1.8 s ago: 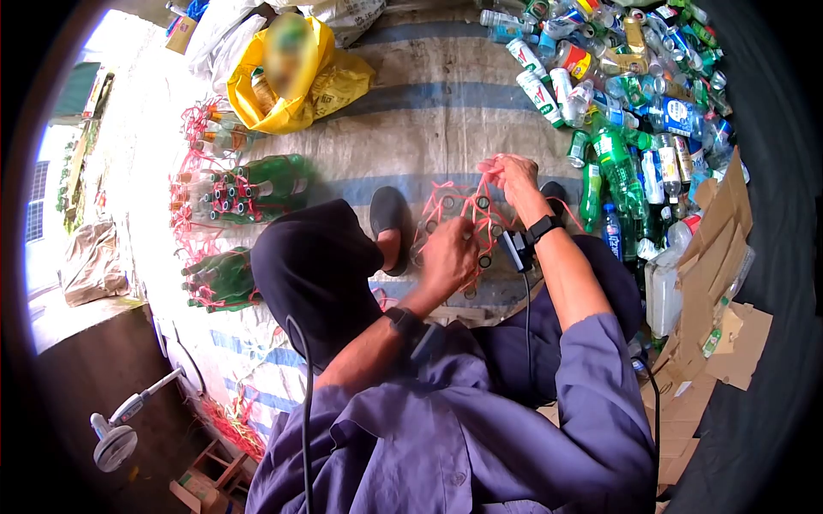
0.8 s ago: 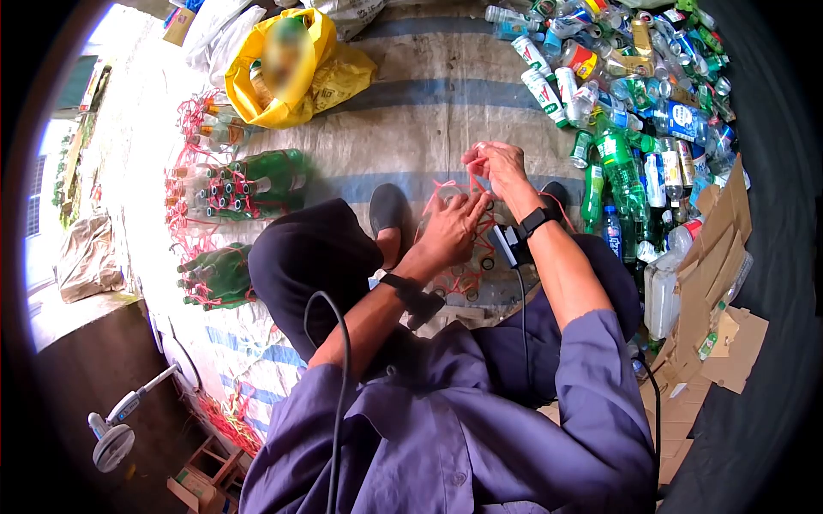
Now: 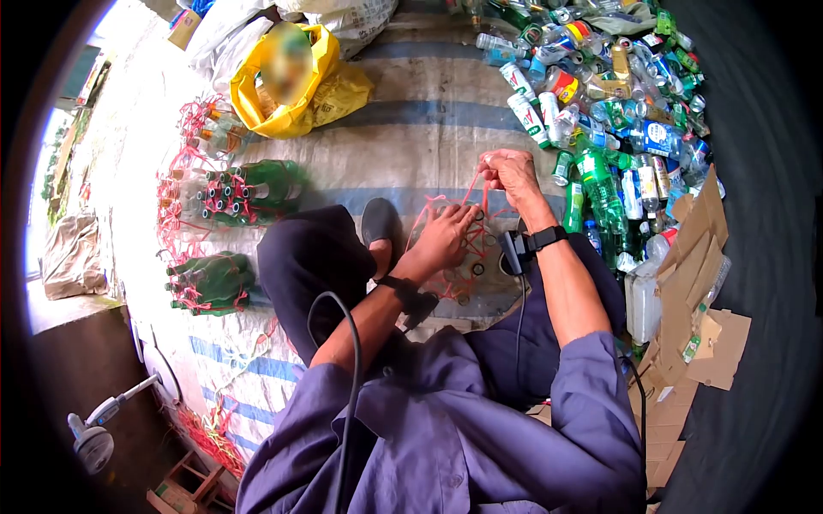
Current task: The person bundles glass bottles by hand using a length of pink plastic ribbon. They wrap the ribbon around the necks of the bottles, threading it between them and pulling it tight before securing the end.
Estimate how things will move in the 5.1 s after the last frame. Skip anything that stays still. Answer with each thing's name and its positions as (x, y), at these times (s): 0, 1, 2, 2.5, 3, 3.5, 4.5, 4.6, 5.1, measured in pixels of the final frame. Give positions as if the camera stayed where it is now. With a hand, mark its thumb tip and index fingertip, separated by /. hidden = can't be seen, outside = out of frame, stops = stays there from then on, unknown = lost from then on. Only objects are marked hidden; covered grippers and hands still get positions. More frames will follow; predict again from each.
bundle of clear glass bottles: (457, 244) (457, 244) (453, 261) (452, 259) (450, 251) (454, 240) (457, 228) stops
pink plastic ribbon: (476, 190) (468, 232) (463, 239) (459, 238) (461, 232) (483, 233) (502, 252) stops
left hand: (465, 242)/(477, 205) (480, 261)/(481, 261) (437, 268)/(426, 256) (448, 302)/(429, 296) (443, 296)/(426, 293) (418, 258)/(404, 255) (494, 263)/(488, 216) (493, 261)/(488, 216) (494, 252)/(481, 218)
right hand: (489, 152)/(482, 155) (486, 215)/(492, 223) (467, 211)/(468, 222) (460, 220)/(460, 220) (461, 213)/(472, 217) (497, 227)/(495, 227) (514, 272)/(516, 271) (503, 264)/(504, 265) (511, 263)/(511, 264)

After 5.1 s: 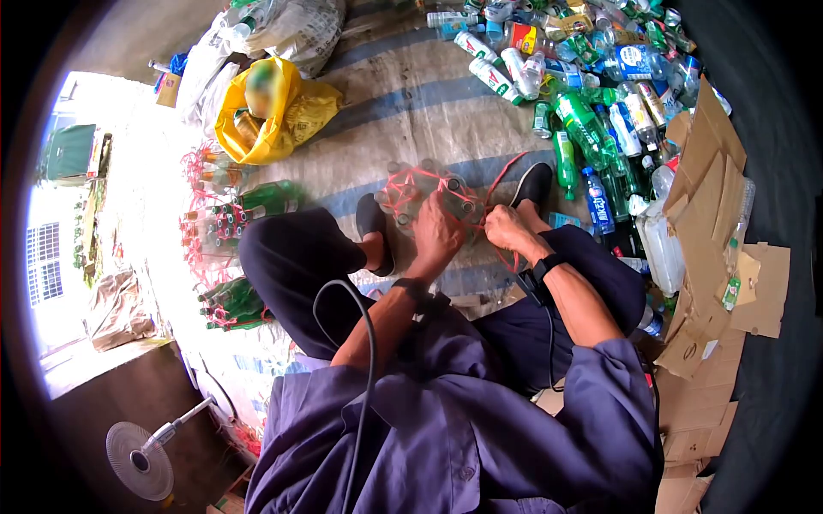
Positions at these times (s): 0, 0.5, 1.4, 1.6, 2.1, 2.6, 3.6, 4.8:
bundle of clear glass bottles: (430, 200) (427, 199) (420, 198) (417, 197) (415, 193) (419, 187) (416, 192) (433, 200)
pink plastic ribbon: (480, 218) (476, 221) (462, 199) (445, 188) (458, 194) (460, 197) (463, 193) (451, 198)
left hand: (460, 219)/(439, 188) (457, 214)/(440, 189) (451, 214)/(438, 188) (450, 214)/(436, 189) (451, 213)/(435, 186) (459, 213)/(459, 196) (453, 198)/(447, 194) (434, 208)/(423, 206)
right hand: (496, 228)/(496, 229) (491, 226)/(496, 232) (474, 210)/(482, 211) (460, 193)/(466, 193) (467, 180)/(470, 183) stops

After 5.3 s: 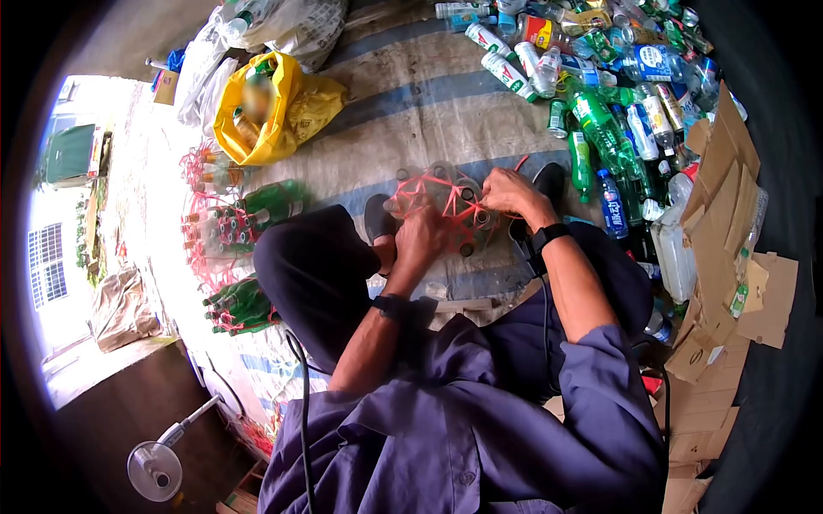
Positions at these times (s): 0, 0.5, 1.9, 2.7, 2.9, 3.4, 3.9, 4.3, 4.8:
bundle of clear glass bottles: (445, 208) (444, 209) (443, 199) (432, 200) (433, 201) (429, 206) (440, 207) (421, 215) (399, 205)
pink plastic ribbon: (468, 207) (467, 206) (491, 198) (493, 190) (483, 197) (467, 214) (464, 212) (435, 216) (402, 208)
left hand: (447, 220)/(437, 218) (442, 215)/(430, 205) (485, 234)/(492, 197) (478, 229)/(481, 202) (483, 227)/(481, 205) (464, 244)/(459, 224) (409, 213)/(412, 218) (386, 210)/(406, 215) (373, 200)/(384, 210)
right hand: (491, 196)/(492, 192) (484, 194)/(486, 193) (500, 185)/(509, 186) (504, 169)/(514, 173) (491, 176)/(506, 181) (478, 209)/(494, 215) (469, 210)/(474, 223) (431, 212)/(441, 229) (386, 204)/(399, 215)

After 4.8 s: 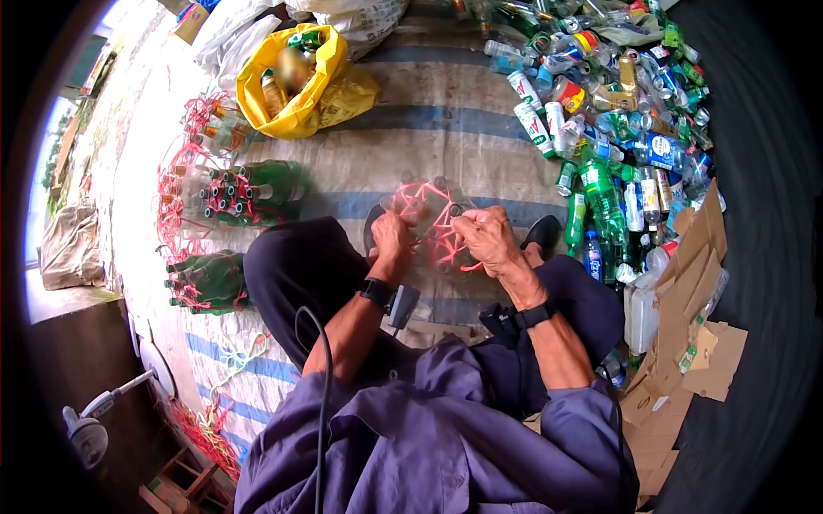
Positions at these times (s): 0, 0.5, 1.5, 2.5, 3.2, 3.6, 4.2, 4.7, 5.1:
bundle of clear glass bottles: (432, 222) (432, 194) (449, 200) stops
pink plastic ribbon: (446, 227) (447, 206) (438, 243) (453, 272) (447, 230) (459, 231) (452, 220) (457, 231) (453, 239)
left hand: (407, 211)/(410, 222) (408, 178)/(411, 176) (440, 174)/(431, 168) (452, 253)/(450, 243) (461, 267)/(460, 256) (445, 232)/(442, 217) (448, 229)/(443, 216) (448, 222)/(440, 217) (441, 221)/(437, 218)
right hand: (454, 222)/(459, 235) (456, 190)/(453, 199) (448, 243)/(446, 257) (474, 273)/(468, 278) (456, 229)/(452, 233) (457, 229)/(460, 240) (456, 228)/(461, 235) (469, 230)/(473, 236) (463, 244)/(468, 243)

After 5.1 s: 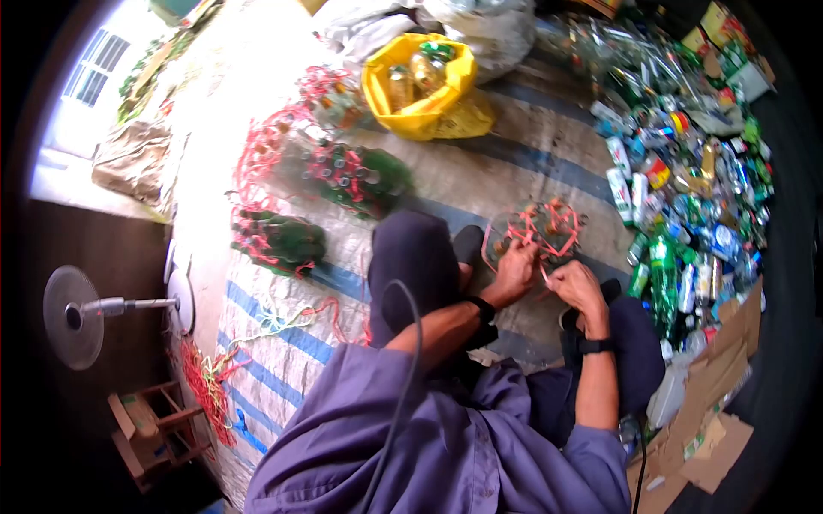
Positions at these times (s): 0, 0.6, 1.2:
pink plastic ribbon: (544, 272) (540, 246) (544, 226)
right hand: (554, 279)/(556, 280) (549, 243)/(549, 244) (546, 236)/(547, 244)

